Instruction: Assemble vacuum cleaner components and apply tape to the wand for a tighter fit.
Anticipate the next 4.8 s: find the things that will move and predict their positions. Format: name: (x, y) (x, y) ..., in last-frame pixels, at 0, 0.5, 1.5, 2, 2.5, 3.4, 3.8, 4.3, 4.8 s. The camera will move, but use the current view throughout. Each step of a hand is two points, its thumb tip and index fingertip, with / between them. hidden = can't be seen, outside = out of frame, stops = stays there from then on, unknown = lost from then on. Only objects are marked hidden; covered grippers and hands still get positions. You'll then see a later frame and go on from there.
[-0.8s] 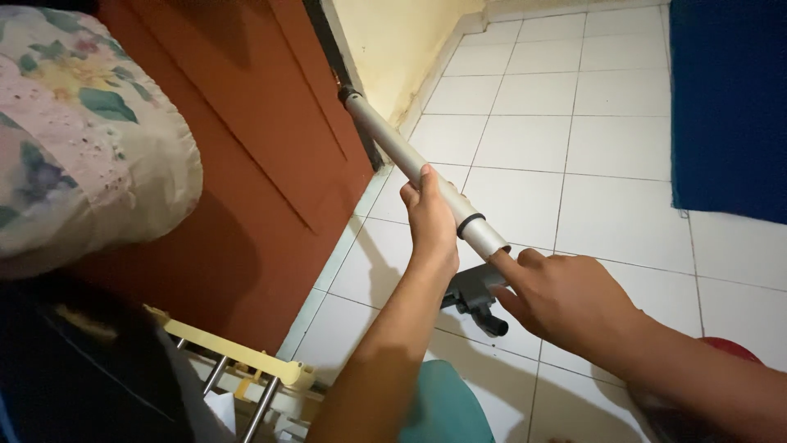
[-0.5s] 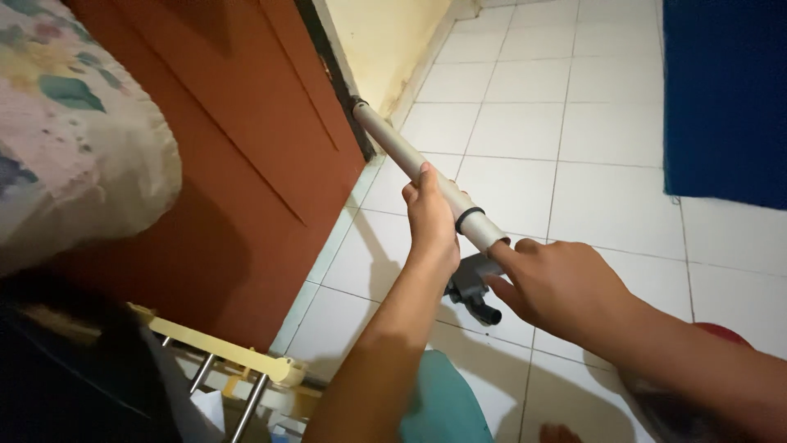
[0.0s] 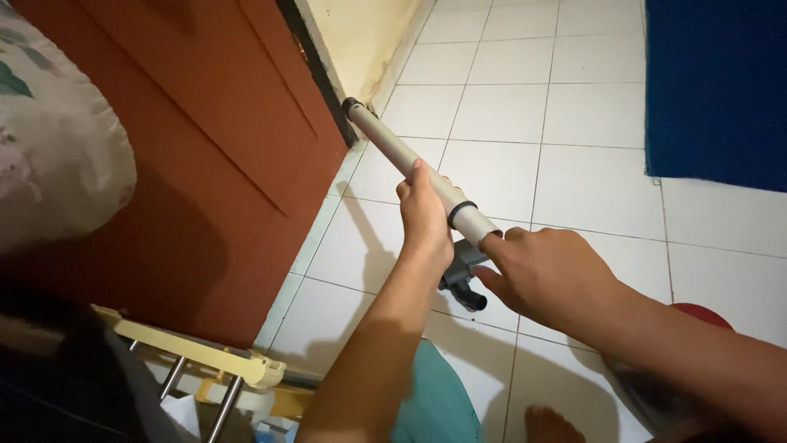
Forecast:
silver vacuum wand tube: (418, 172) (418, 171) (374, 120) (400, 123) (469, 206) (450, 218) (452, 226) (452, 232) (449, 233)
left hand: (416, 164)/(429, 173) (419, 164)/(427, 175) (412, 132)/(372, 123) (424, 125)/(396, 120) (461, 189)/(484, 201) (439, 202)/(468, 222) (440, 210)/(470, 225) (442, 218)/(463, 227) (441, 220)/(460, 230)
right hand: (479, 279)/(494, 257) (485, 277)/(515, 274) (473, 254)/(480, 231) (472, 252)/(486, 223) (515, 258)/(507, 243) (498, 293)/(480, 243) (494, 302)/(478, 248) (483, 296)/(471, 252) (508, 301)/(522, 287)

